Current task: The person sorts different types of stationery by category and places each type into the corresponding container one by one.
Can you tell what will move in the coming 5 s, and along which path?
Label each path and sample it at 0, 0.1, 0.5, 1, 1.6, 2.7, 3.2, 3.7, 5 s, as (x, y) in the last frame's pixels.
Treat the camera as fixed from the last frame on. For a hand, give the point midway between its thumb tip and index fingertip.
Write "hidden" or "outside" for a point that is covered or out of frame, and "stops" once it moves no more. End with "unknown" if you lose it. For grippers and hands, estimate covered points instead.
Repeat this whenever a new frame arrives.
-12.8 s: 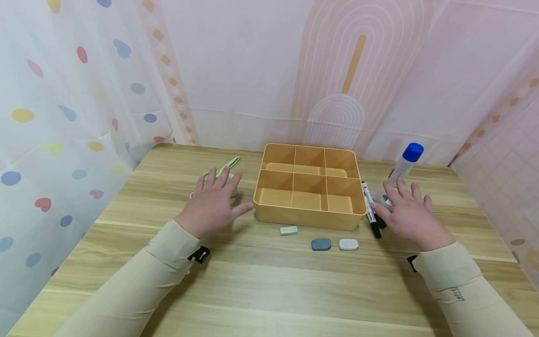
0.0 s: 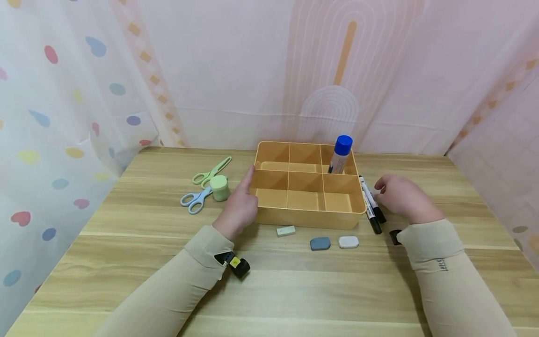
white marker with black cap: (372, 200) (372, 200) (372, 200) (373, 200) (373, 200) (375, 190) (379, 177) (383, 168) (355, 163)

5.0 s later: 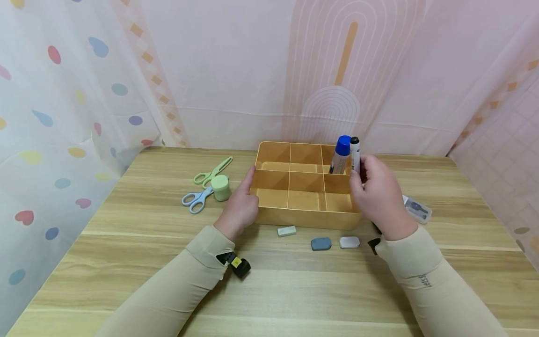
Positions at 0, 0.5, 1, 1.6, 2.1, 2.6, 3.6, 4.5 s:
white marker with black cap: (356, 164) (345, 174) (339, 181) (337, 184) (335, 185) (335, 186) stops
right hand: (340, 169) (330, 179) (326, 184) (324, 186) (322, 186) (322, 189) stops

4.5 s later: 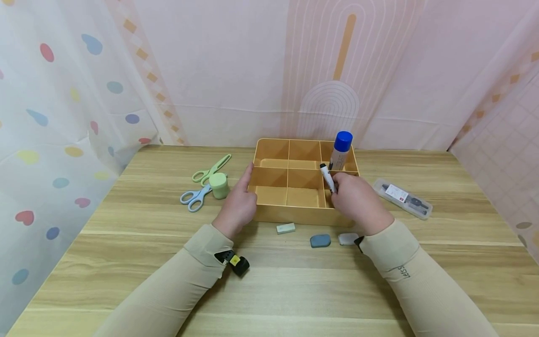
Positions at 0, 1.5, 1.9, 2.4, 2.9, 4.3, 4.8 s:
right hand: (318, 190) (335, 169) (353, 165) (356, 175) (356, 182) (358, 198) (359, 200)

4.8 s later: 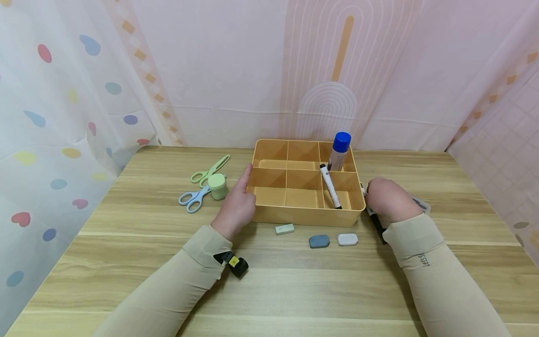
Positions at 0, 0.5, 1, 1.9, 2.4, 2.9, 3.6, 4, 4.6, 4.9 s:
white marker with black cap: (371, 211) (371, 211) (371, 211) (372, 209) (372, 205) (373, 198) (374, 191) (375, 185) (375, 174) (373, 167)
right hand: (358, 200) (358, 201) (357, 200) (357, 200) (357, 198) (361, 197) (361, 192) (361, 186) (360, 173) (359, 168)

